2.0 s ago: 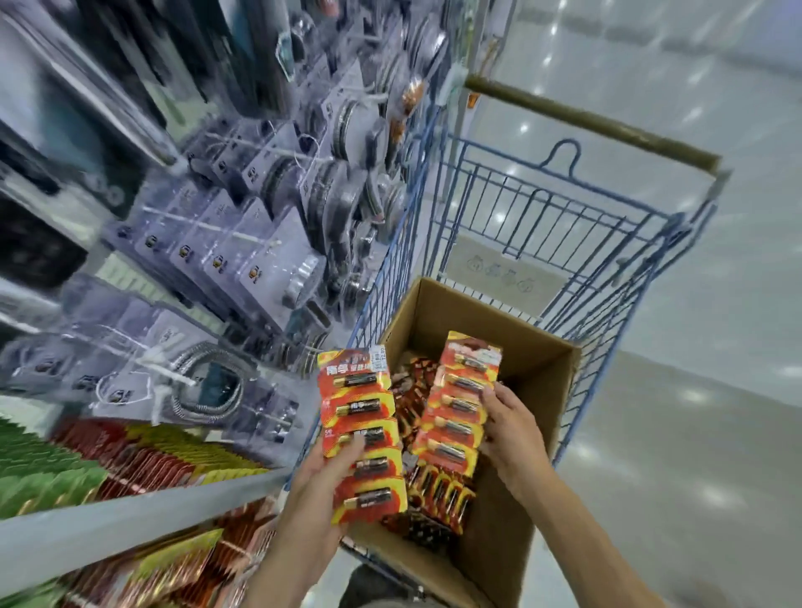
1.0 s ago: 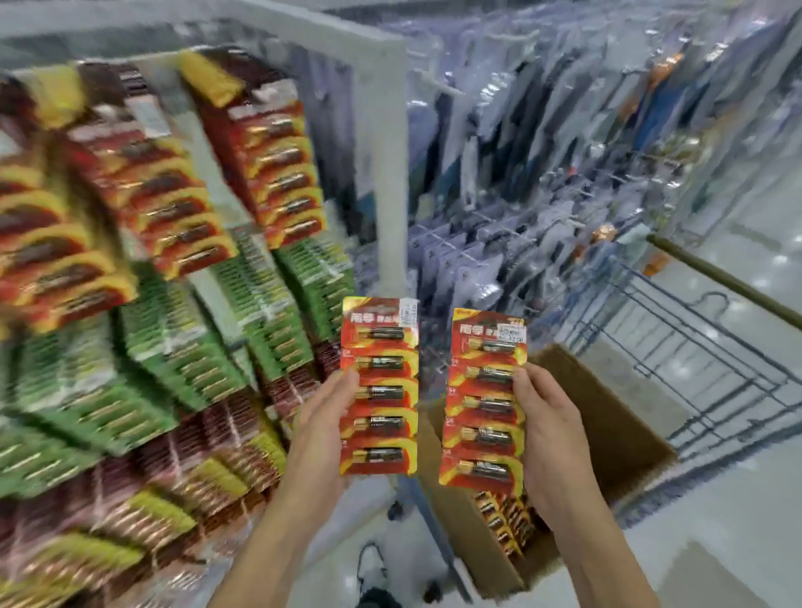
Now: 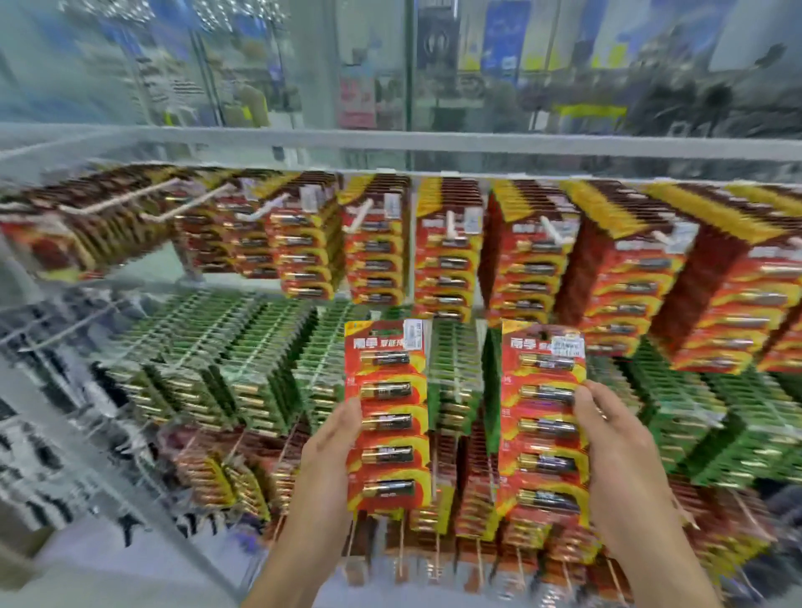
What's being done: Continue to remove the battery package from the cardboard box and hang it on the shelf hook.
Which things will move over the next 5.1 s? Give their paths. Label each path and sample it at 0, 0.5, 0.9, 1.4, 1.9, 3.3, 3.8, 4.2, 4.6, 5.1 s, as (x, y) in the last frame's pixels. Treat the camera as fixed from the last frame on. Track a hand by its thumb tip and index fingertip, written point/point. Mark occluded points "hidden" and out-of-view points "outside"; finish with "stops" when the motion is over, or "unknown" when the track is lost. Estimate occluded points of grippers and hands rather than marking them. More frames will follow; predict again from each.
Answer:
red and yellow battery pack: (387, 416) (327, 345) (348, 308) (361, 279) (368, 271) (373, 263) hidden hidden hidden hidden
red and yellow battery pack: (544, 424) (450, 403) (471, 415) (514, 375) (563, 333) (530, 283) hidden hidden hidden hidden
left hand: (359, 400)/(382, 392) (297, 326)/(331, 326) (316, 290)/(345, 288) (340, 265)/(363, 271) (348, 258)/(364, 259) (369, 421)/(382, 420) (542, 565)/(575, 578) unknown
right hand: (578, 370)/(557, 370) (467, 355)/(453, 359) (487, 368)/(467, 371) (545, 334)/(512, 336) (598, 294)/(566, 294) (564, 418)/(560, 403) outside outside outside outside

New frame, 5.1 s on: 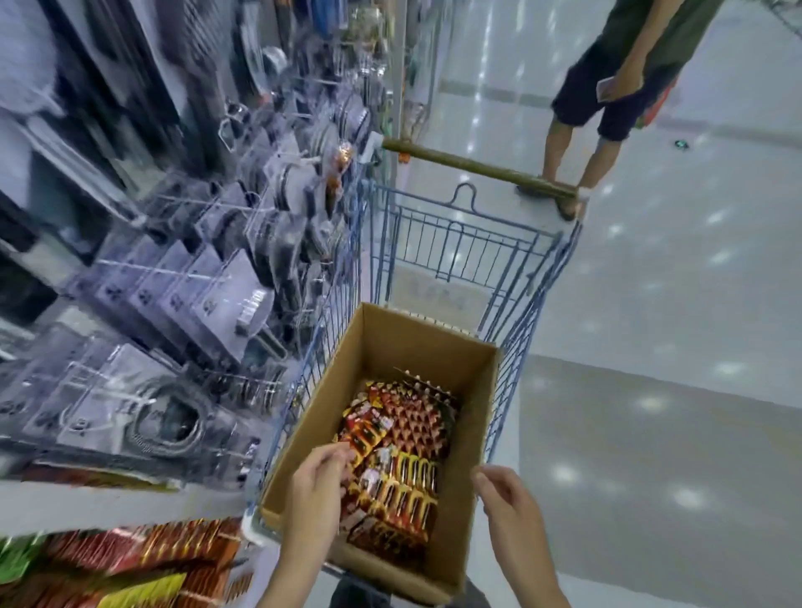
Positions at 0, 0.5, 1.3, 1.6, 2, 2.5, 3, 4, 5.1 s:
red and yellow battery pack: hidden (368, 408) (368, 410) (356, 415) (332, 442) (318, 432) (303, 492) hidden hidden
red and yellow battery pack: hidden hidden (408, 422) (404, 446) (406, 463) (400, 413) (426, 447) hidden hidden
left hand: (340, 449)/(354, 446) (366, 426)/(362, 417) (376, 434)/(361, 422) (371, 421)/(358, 409) (342, 454)/(333, 439) (310, 414)/(325, 418) (260, 488)/(293, 466) unknown
right hand: (478, 471)/(471, 472) (445, 416)/(440, 415) (424, 434)/(424, 430) (403, 458)/(406, 447) (390, 491)/(393, 470) (401, 396)/(405, 392) (442, 412)/(409, 413) unknown

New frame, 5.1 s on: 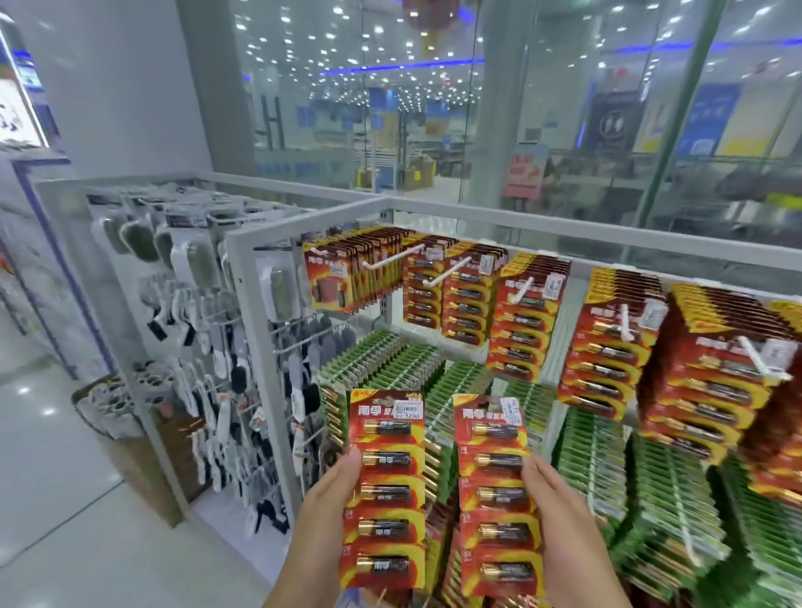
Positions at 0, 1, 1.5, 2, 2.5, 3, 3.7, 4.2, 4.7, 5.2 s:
red and yellow battery pack: (385, 489) (350, 318) (349, 315) (404, 300) (411, 295) (412, 291) (421, 290) hidden hidden hidden
red and yellow battery pack: (497, 495) (466, 424) (475, 429) (476, 390) (495, 377) (516, 340) (518, 333) hidden hidden hidden
left hand: (371, 441)/(385, 453) (338, 299)/(364, 312) (338, 298)/(367, 310) (395, 279)/(414, 288) (402, 276)/(412, 280) (399, 282)/(408, 288) (431, 413)/(446, 417) unknown
right hand: (515, 449)/(513, 447) (478, 387)/(474, 387) (487, 395)/(479, 393) (503, 364)/(483, 354) (530, 345)/(507, 340) (543, 323)/(531, 326) (603, 542)/(595, 528) outside unknown

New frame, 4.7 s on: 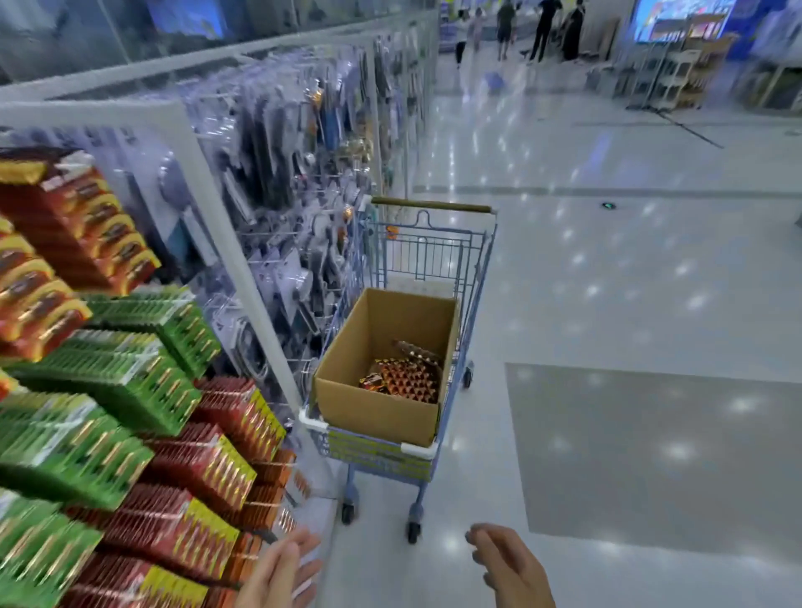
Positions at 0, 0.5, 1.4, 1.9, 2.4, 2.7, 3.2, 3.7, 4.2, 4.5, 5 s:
red and yellow battery pack: hidden hidden hidden (371, 402) (380, 388) (376, 377) (375, 392) (373, 398) (371, 399) (370, 400) (370, 376)
left hand: (294, 541)/(311, 532) (324, 401)/(337, 402) (365, 341)/(369, 342) (371, 400)/(351, 421) (374, 392)/(369, 392) (369, 387)/(368, 381) (362, 396)/(357, 394) (383, 408)/(383, 403) (369, 401)/(351, 409) (376, 401)/(363, 413) (372, 381)/(370, 381)
right hand: (468, 534)/(461, 536) (442, 395)/(435, 399) (430, 320)/(426, 322) (415, 326)/(412, 330) (413, 333)/(410, 336) (406, 347)/(407, 352) (411, 356)/(411, 361) stops

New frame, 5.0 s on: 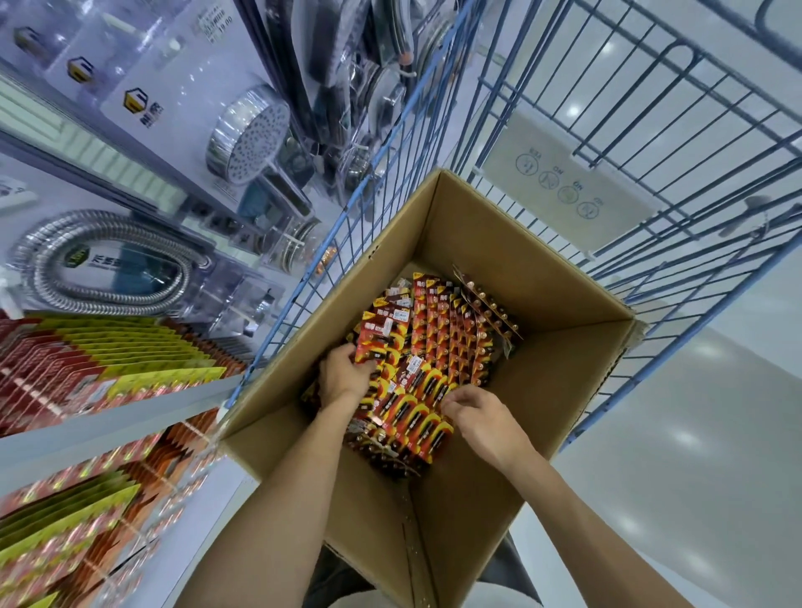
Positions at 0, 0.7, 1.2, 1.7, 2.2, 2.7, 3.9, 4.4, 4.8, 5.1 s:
red and yellow battery pack: (378, 345) (290, 463) (274, 451) outside hidden hidden hidden hidden hidden hidden
red and yellow battery pack: (396, 313) (383, 337) (403, 391) outside hidden hidden hidden hidden hidden hidden
left hand: (377, 359)/(373, 357) (282, 452)/(290, 413) (233, 444)/(264, 407) outside unknown
right hand: (445, 397)/(440, 398) (379, 347)/(395, 344) (414, 384)/(427, 359) outside unknown

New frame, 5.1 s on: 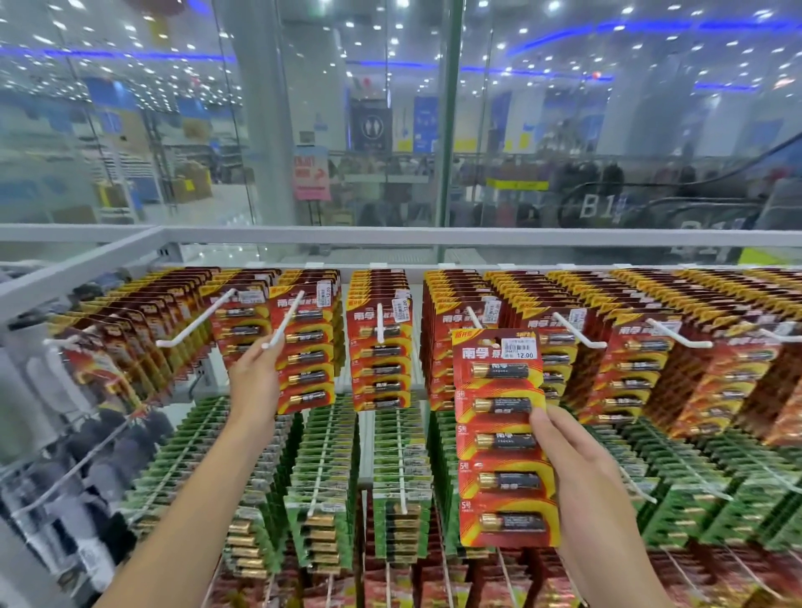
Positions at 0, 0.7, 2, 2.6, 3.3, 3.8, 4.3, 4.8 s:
red and yellow battery pack: (506, 438) (472, 382) hidden hidden hidden hidden hidden hidden
right hand: (531, 410)/(516, 395) (498, 364)/(476, 371) outside outside outside outside outside outside

